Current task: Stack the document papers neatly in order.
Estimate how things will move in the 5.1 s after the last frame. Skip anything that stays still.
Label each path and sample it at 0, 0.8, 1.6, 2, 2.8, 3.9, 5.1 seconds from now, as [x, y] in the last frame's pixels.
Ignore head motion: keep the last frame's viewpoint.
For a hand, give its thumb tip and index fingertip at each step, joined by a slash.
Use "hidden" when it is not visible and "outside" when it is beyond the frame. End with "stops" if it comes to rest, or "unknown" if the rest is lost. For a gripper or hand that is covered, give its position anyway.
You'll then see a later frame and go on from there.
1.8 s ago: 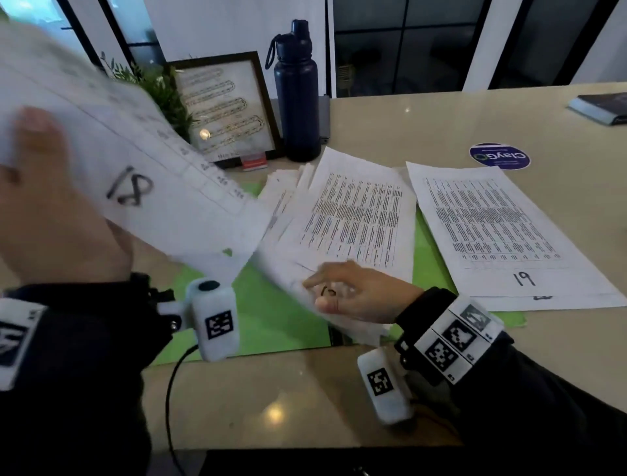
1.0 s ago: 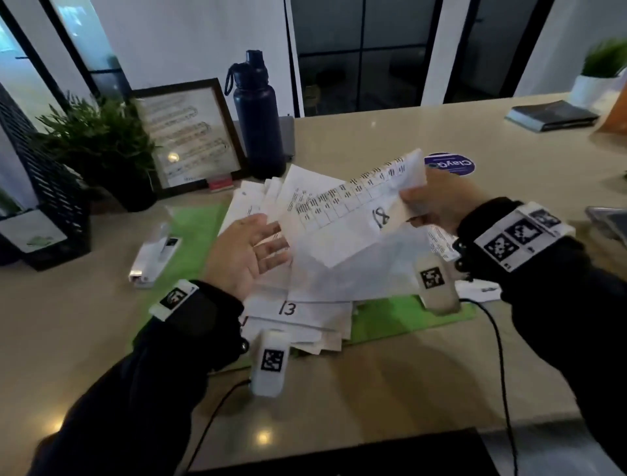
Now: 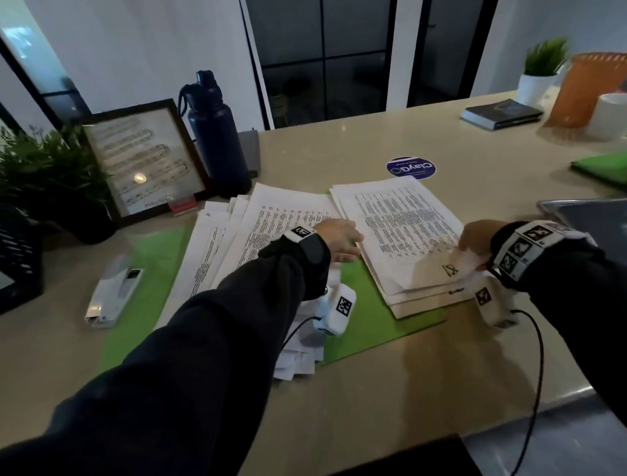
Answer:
printed sheet numbered 17: hidden hidden hidden [213, 255] [219, 281] [225, 278] [155, 149]
printed sheet numbered 12: [279, 224] [279, 224] [279, 224] [294, 235] [304, 229] [304, 233] [242, 251]
bunch of numbered printed sheets: [245, 255] [245, 255] [218, 286] [250, 276] [264, 274] [264, 277] [227, 298]
left hand: [361, 238]/[355, 227] [171, 299]/[169, 301] [196, 272]/[220, 285] [256, 274]/[251, 261] [202, 289]/[195, 302] [202, 289]/[189, 298] [110, 140]/[110, 87]
right hand: [462, 250]/[464, 246] [248, 347]/[249, 296] [256, 353]/[251, 301] [240, 326]/[238, 270] [289, 289]/[278, 262] [285, 294]/[273, 266] [285, 194]/[247, 222]

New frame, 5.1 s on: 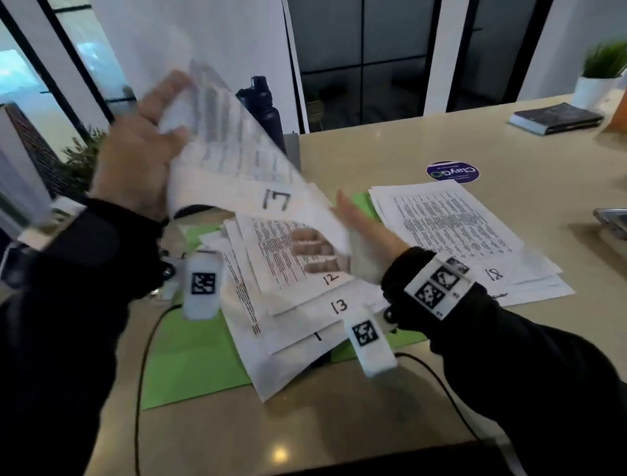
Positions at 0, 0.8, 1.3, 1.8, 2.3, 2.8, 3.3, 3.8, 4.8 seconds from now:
printed sheet numbered 17: [227, 142] [449, 222] [446, 237] [446, 237] [446, 237] [446, 237] [446, 237] [446, 237] hidden
printed sheet numbered 16: hidden hidden hidden hidden hidden [330, 295] [330, 295] [323, 286] [441, 235]
printed sheet numbered 12: [289, 250] [289, 250] [289, 250] [289, 250] [269, 237] [273, 236] [264, 236] [260, 232] [291, 222]
bunch of numbered printed sheets: [284, 290] [284, 290] [284, 290] [284, 290] [277, 272] [289, 265] [284, 270] [278, 266] [315, 260]
left hand: [188, 134]/[192, 89] [382, 261]/[381, 240] [318, 276]/[313, 254] [336, 361]/[322, 281] [322, 303]/[324, 292] [325, 287]/[310, 256] [303, 282]/[290, 282] [298, 270]/[287, 275] [319, 266]/[309, 280]
right hand: [336, 187]/[297, 214] [521, 231]/[486, 232] [454, 226]/[446, 214] [361, 259]/[377, 238] [344, 223]/[319, 246] [336, 274]/[327, 258] [359, 262]/[354, 250] [340, 275]/[345, 278] [521, 258]/[535, 259]

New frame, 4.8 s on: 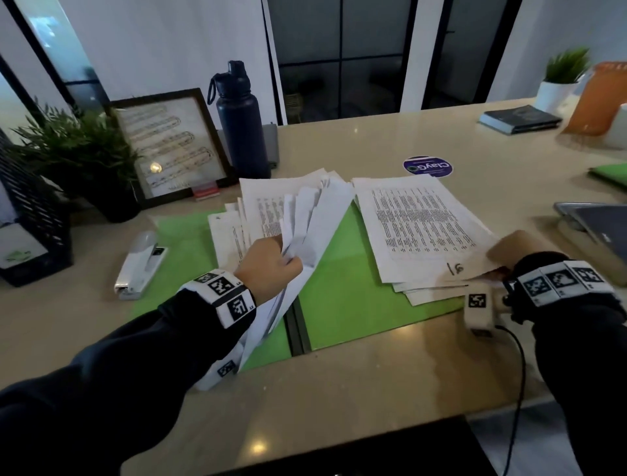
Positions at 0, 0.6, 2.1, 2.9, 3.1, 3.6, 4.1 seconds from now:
printed sheet numbered 15: hidden hidden hidden [327, 250] [365, 218] [418, 226] [418, 226]
printed sheet numbered 12: [272, 206] [280, 205] [275, 216] hidden hidden hidden [299, 196]
bunch of numbered printed sheets: [299, 240] [296, 237] [287, 249] [282, 223] [282, 214] [305, 225] [308, 235]
left hand: [300, 255]/[289, 270] [318, 235]/[308, 245] [328, 269]/[322, 267] [282, 233]/[288, 243] [279, 229]/[279, 238] [301, 239]/[307, 244] [311, 252]/[296, 268]
right hand: [490, 247]/[502, 249] [349, 213]/[349, 222] [337, 248]/[338, 225] [383, 243]/[371, 236] [447, 222]/[432, 205] [488, 237]/[504, 216] [352, 211]/[349, 220]

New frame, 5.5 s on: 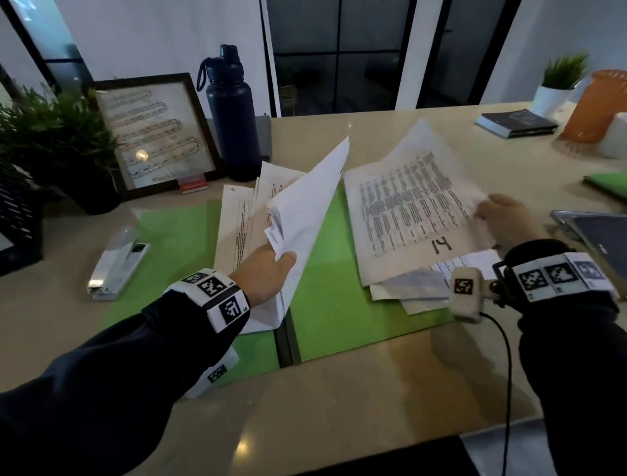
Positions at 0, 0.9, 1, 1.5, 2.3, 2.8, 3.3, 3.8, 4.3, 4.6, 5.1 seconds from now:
printed sheet numbered 14: [411, 209] [421, 230] stops
printed sheet numbered 12: [275, 188] [291, 207] [291, 209] [301, 208] [291, 192] [301, 207] [305, 210] [307, 211] [300, 211] [283, 197] [284, 201]
bunch of numbered printed sheets: [292, 228] [302, 247] [306, 246] [318, 255] [312, 249] [319, 250] [320, 257] [320, 258] [310, 252] stops
left hand: [294, 248]/[299, 243] [320, 279]/[306, 296] [327, 281]/[300, 303] [313, 279]/[297, 296] [296, 243]/[302, 232] [308, 245]/[309, 269] [307, 249]/[314, 242] [311, 254]/[315, 247] [325, 272]/[320, 260] [292, 246]/[297, 239] [299, 250]/[304, 239]
right hand: [477, 213]/[466, 217] [334, 211]/[329, 226] [345, 206]/[338, 224] [367, 253]/[353, 231] [386, 269]/[359, 267] [357, 219]/[350, 242] [371, 238]/[361, 251] [362, 227]/[374, 239] [331, 234]/[327, 230] [335, 246]/[325, 243] [367, 241]/[368, 231]

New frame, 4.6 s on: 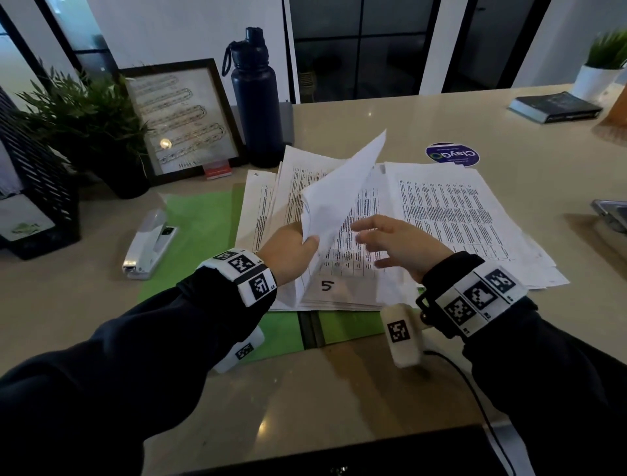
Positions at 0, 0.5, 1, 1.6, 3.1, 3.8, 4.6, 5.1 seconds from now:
printed sheet numbered 12: [309, 182] [309, 186] [308, 186] [314, 182] [311, 186] [305, 190] [308, 197] [324, 202]
left hand: [316, 231]/[321, 225] [323, 235]/[328, 225] [323, 236]/[328, 227] [329, 237]/[330, 231] [314, 215]/[318, 209] [317, 209]/[307, 242] [317, 203]/[314, 247] [333, 223]/[324, 253]
right hand: [360, 232]/[349, 228] [392, 228]/[393, 218] [393, 241]/[389, 238] [369, 237]/[355, 234] [387, 240]/[383, 240] [392, 217]/[381, 204] [360, 229]/[375, 174] [398, 193]/[388, 196]

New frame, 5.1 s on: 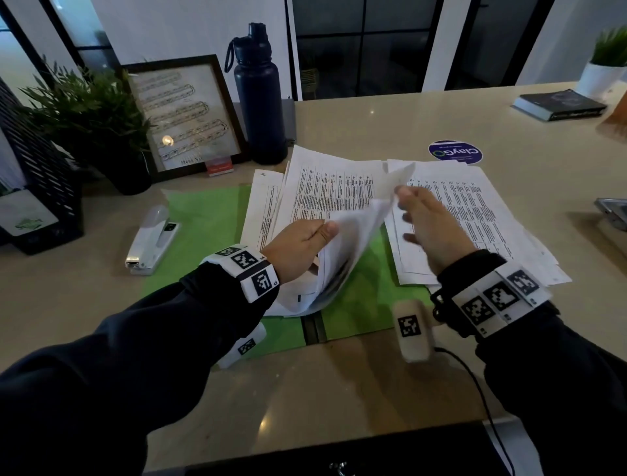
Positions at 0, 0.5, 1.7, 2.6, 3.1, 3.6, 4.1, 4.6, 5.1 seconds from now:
printed sheet numbered 13: hidden [344, 281] [367, 292] [390, 210] [464, 210] stops
printed sheet numbered 12: [328, 196] [321, 215] [321, 215] [321, 215] [321, 215] [321, 215] [323, 218] [357, 214] [453, 157]
bunch of numbered printed sheets: [335, 242] [332, 267] stops
left hand: [335, 219]/[326, 249] [330, 291]/[337, 255] [351, 293]/[361, 283] [319, 283]/[325, 228] [327, 293]/[337, 240] [324, 286]/[328, 240] [314, 266]/[324, 225] [330, 280]/[325, 239] [328, 289]/[319, 250]
right hand: [401, 190]/[391, 192] [384, 218]/[383, 225] [373, 221]/[379, 231] [446, 224]/[420, 184] [531, 235]/[534, 205] [394, 250]/[392, 246] [378, 246]/[379, 247] [427, 232]/[421, 245] [527, 192]/[520, 197]

